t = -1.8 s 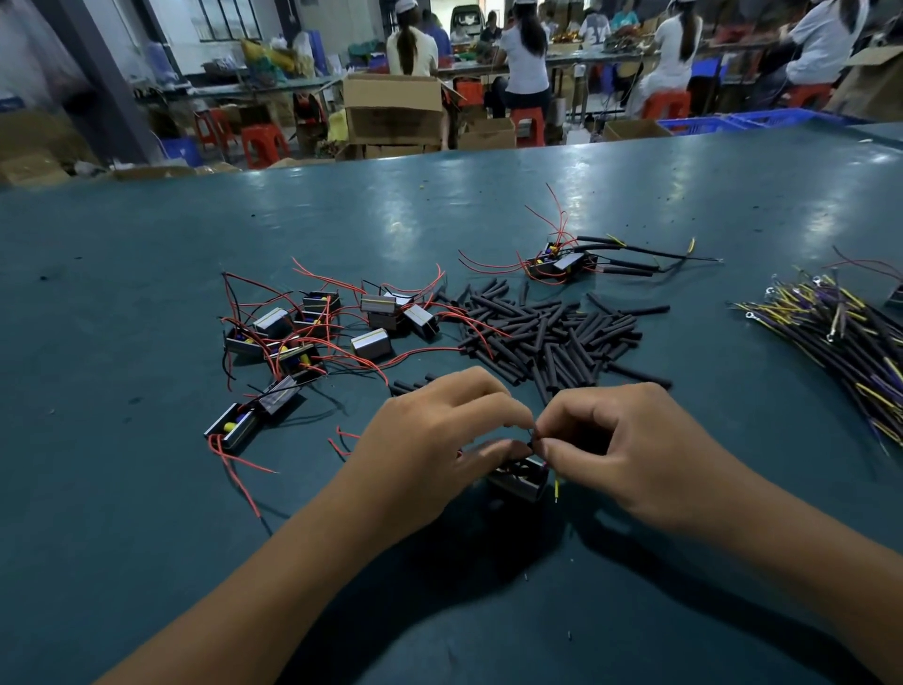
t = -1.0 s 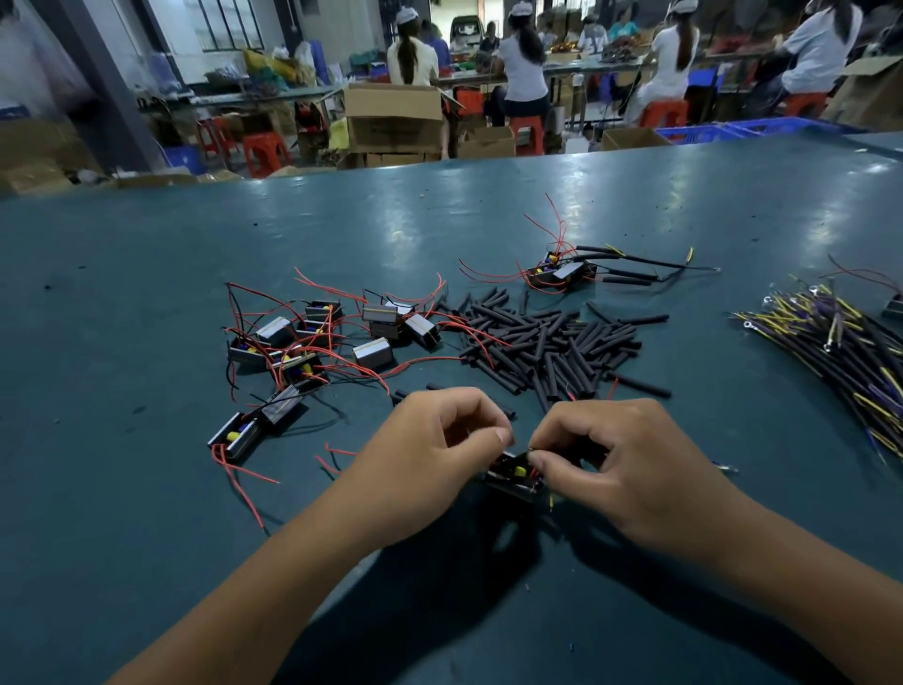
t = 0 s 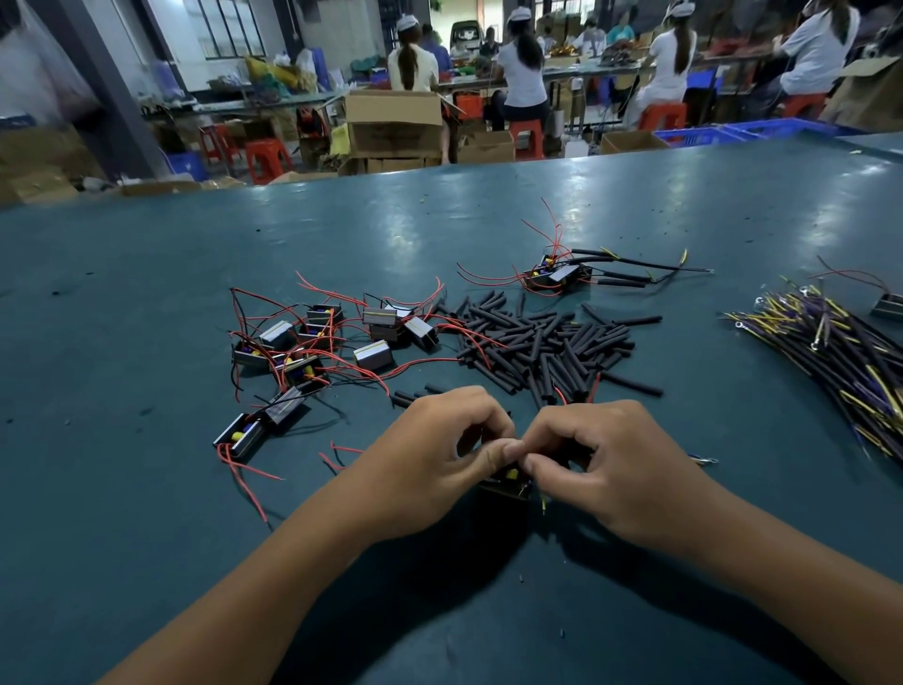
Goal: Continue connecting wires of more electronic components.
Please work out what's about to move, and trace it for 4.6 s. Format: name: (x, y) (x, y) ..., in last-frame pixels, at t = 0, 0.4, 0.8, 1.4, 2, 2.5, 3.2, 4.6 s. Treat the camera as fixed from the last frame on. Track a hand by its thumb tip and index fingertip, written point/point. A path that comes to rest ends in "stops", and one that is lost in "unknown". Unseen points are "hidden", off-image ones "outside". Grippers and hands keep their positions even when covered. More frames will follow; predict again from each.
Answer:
black electronic module with red wires: (508, 482) (507, 475) (521, 464) (517, 470) (519, 469) (521, 472) (525, 475) (525, 483)
left hand: (520, 444)/(506, 452) (495, 294)/(500, 331) (493, 422)/(503, 406) (520, 446)/(525, 445) (519, 446)/(522, 441) (525, 447)/(530, 442) (536, 453)/(533, 446) (538, 460)/(532, 454)
right hand: (523, 459)/(521, 467) (525, 452)/(535, 464) (538, 435)/(552, 450) (528, 425)/(541, 442) (535, 422)/(543, 448) (537, 420)/(545, 453) (536, 425)/(553, 460) (543, 445)/(558, 470)

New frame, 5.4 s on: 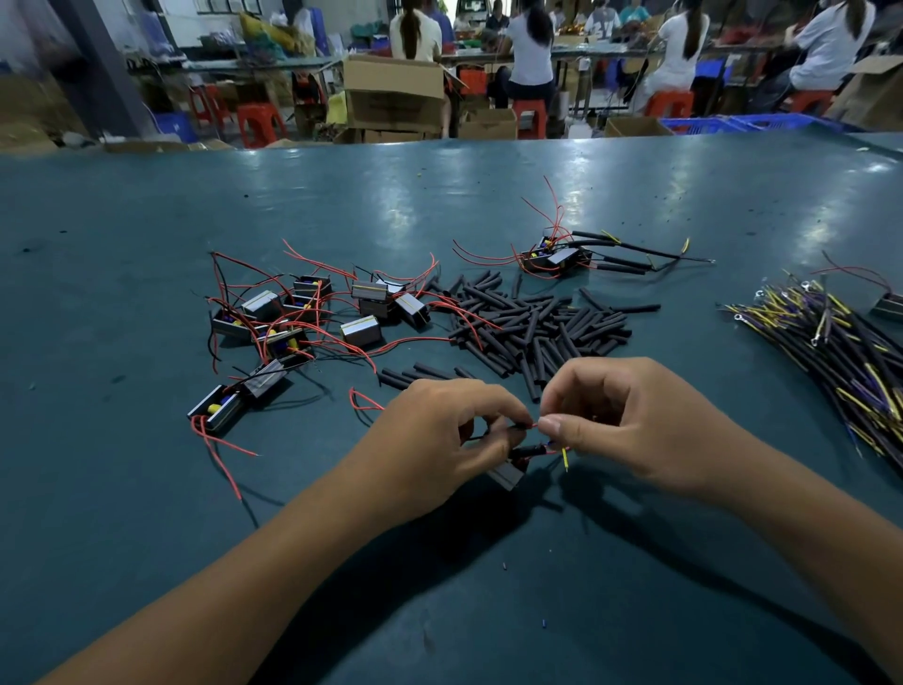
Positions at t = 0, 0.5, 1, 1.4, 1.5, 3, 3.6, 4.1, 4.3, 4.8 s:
black electronic module with red wires: (506, 472) (506, 475) (506, 476) (503, 476) (501, 473) (492, 462) (489, 463) (501, 463) (508, 468) (498, 464)
black sleeved cable with yellow and purple wires: (569, 451) (564, 448) (566, 453) (591, 428) (594, 422) (599, 420) (597, 415) (599, 420) (588, 424) (592, 424)
left hand: (510, 430)/(526, 423) (517, 427)/(528, 425) (521, 423)/(528, 425) (521, 421)/(523, 420) (521, 419)/(523, 419) (515, 419)/(517, 409) (519, 404)/(518, 399) (522, 439)/(506, 428) (523, 441)/(513, 435) (511, 435)/(508, 432)
right hand: (539, 425)/(548, 424) (537, 416)/(547, 425) (540, 418)/(549, 431) (542, 418)/(544, 419) (545, 421)/(539, 417) (552, 412)/(550, 416) (544, 412)/(540, 399) (537, 411)/(538, 413) (516, 423)/(538, 435) (533, 424)/(540, 439)

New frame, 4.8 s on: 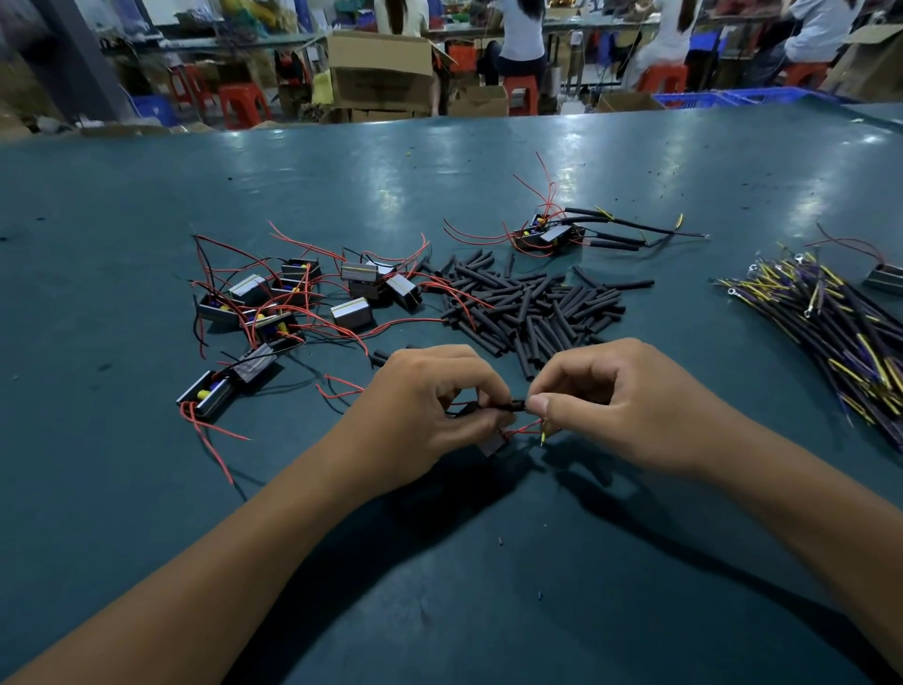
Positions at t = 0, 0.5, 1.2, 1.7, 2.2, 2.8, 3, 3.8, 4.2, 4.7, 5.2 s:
black electronic module with red wires: (492, 442) (490, 440) (491, 442) (489, 445) (492, 447) (491, 445) (488, 442) (475, 427) (485, 440) (473, 435) (467, 448)
black sleeved cable with yellow and purple wires: (586, 400) (583, 398) (576, 402) (574, 404) (593, 395) (596, 393) (595, 390) (592, 397) (603, 389) (595, 389) (580, 391)
left hand: (504, 413)/(502, 409) (506, 409)/(501, 404) (508, 404)/(504, 399) (509, 412)/(502, 401) (515, 408)/(507, 398) (528, 402)/(518, 396) (527, 384)/(514, 376) (430, 312)/(431, 334) (508, 407)/(510, 367) (468, 272)/(495, 288) (492, 425)/(492, 387)
right hand: (527, 401)/(534, 416) (530, 399)/(540, 410) (530, 417)/(533, 413) (532, 405)/(532, 408) (539, 399)/(545, 390) (550, 387)/(543, 387) (546, 384)/(538, 378) (542, 407)/(540, 390) (547, 396)/(543, 389) (538, 398)/(539, 391) (523, 396)/(516, 390)

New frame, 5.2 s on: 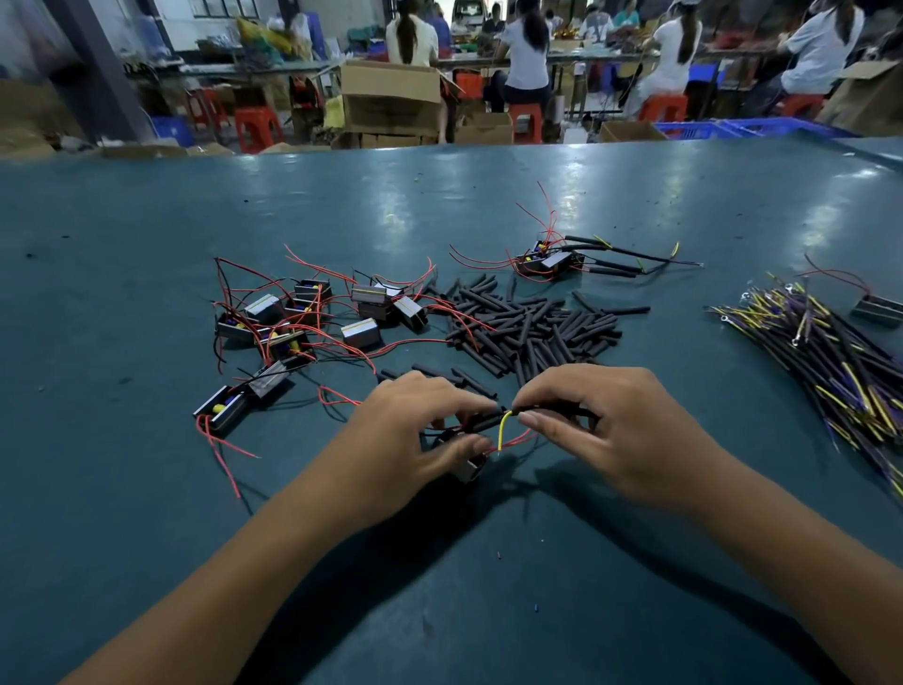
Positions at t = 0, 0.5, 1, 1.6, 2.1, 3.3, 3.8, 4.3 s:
black electronic module with red wires: (468, 465) (463, 465) (486, 441) (502, 469) (517, 459) (568, 238) (543, 152) (561, 228)
black electronic module with red wires: (408, 437) (412, 449) (416, 461) (420, 465) (431, 465) (535, 250) (500, 179) (528, 235)
black sleeved cable with yellow and purple wires: (576, 412) (555, 392) (514, 284) (555, 308) (566, 290) (632, 172) (609, 80) (620, 158)
left hand: (492, 443)/(493, 407) (485, 406)/(485, 406) (472, 372)/(473, 376) (466, 375)/(479, 381) (426, 348)/(435, 364) (434, 351)/(388, 391) (439, 320)/(424, 312) (423, 309)/(414, 266)
right hand: (522, 416)/(516, 410) (530, 391)/(518, 375) (529, 386)/(524, 383) (517, 398)/(533, 412) (535, 376)/(541, 394) (603, 195)/(598, 201) (589, 100)/(573, 109) (583, 194)/(583, 191)

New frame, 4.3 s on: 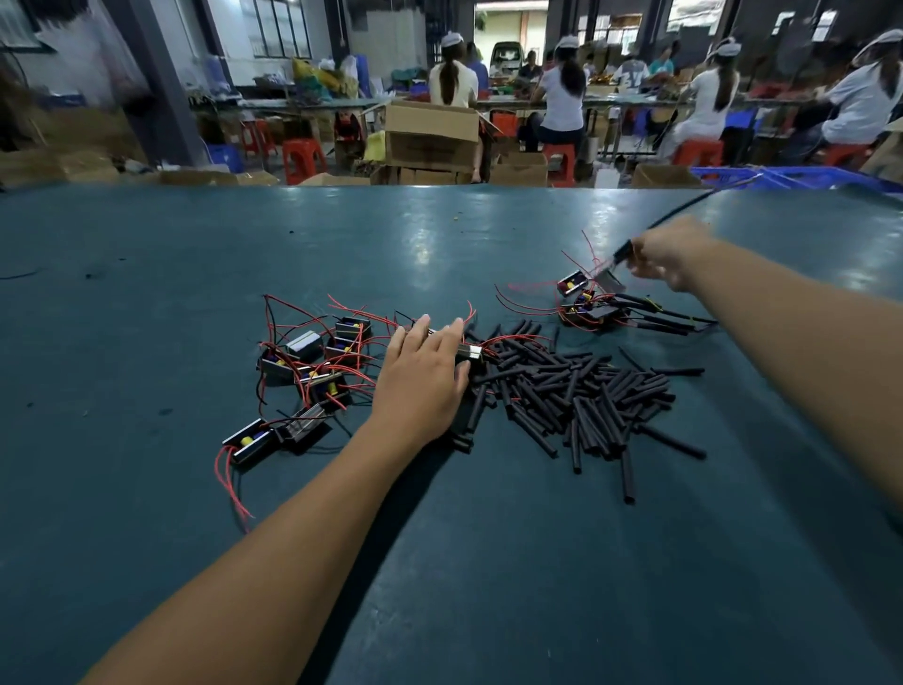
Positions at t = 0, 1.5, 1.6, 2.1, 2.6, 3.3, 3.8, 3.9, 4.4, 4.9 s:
black electronic module with red wires: (608, 280) (610, 301) stops
black electronic module with red wires: (573, 284) (586, 298) stops
black sleeved cable with yellow and purple wires: (674, 213) (697, 295) stops
black electronic module with red wires: (468, 356) (375, 290) (416, 290) (546, 334) (491, 419) (505, 521) (493, 524) (497, 529) (518, 542) (524, 551)
black electronic module with red wires: hidden (386, 396) (408, 390) (496, 402) (615, 467) (609, 528) (607, 527) (606, 525) (619, 523) (619, 523)
left hand: (464, 357)/(457, 312) (375, 307)/(371, 303) (411, 303)/(394, 297) (522, 358)/(514, 335) (517, 397)/(523, 387) (444, 447)/(431, 436) (509, 497)/(512, 482) (512, 497)/(512, 496) (544, 501)/(534, 502) (550, 504)/(537, 509)
right hand: (633, 247)/(634, 244) (567, 495)/(563, 501) (569, 494)/(565, 499) (571, 473)/(566, 418) (576, 483)/(584, 446) (594, 554)/(597, 510) (573, 511)/(579, 512) (574, 510)/(581, 515) (633, 448)/(650, 458) (635, 470)/(645, 480)

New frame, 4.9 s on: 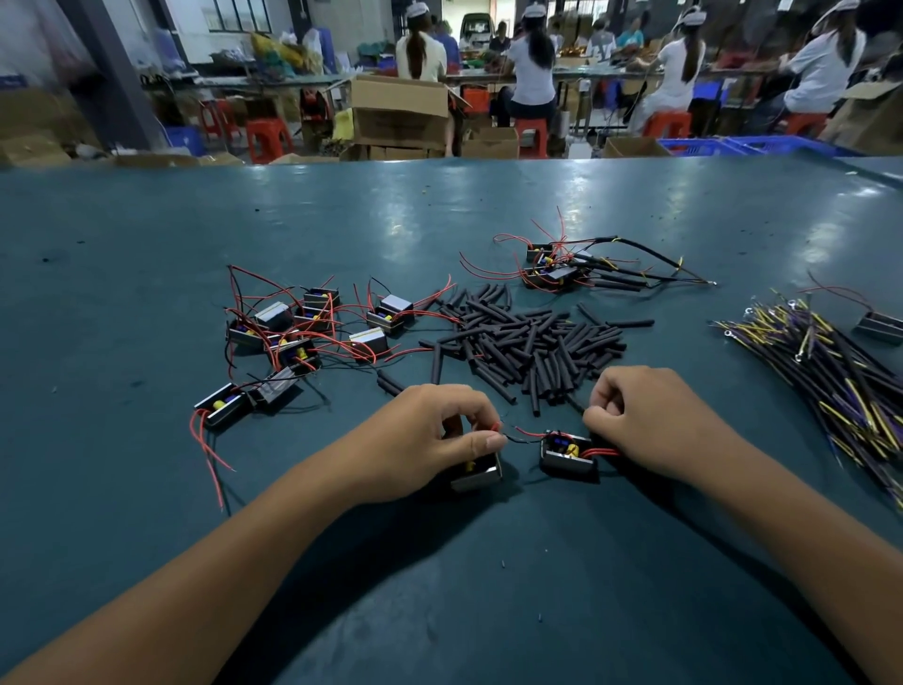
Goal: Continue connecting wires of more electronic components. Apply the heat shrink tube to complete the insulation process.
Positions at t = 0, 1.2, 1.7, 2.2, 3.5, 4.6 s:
black electronic module with red wires: (476, 470) (483, 470) (518, 484) (519, 478) (518, 479) (515, 464)
left hand: (505, 437)/(494, 444) (493, 434)/(489, 427) (518, 448)/(523, 445) (518, 442)/(517, 443) (522, 442)/(519, 444) (522, 431)/(519, 432)
right hand: (587, 410)/(596, 418) (525, 449)/(534, 452) (524, 442)/(534, 447) (520, 441)/(557, 433) (543, 436)/(535, 427) (540, 413)/(544, 421)

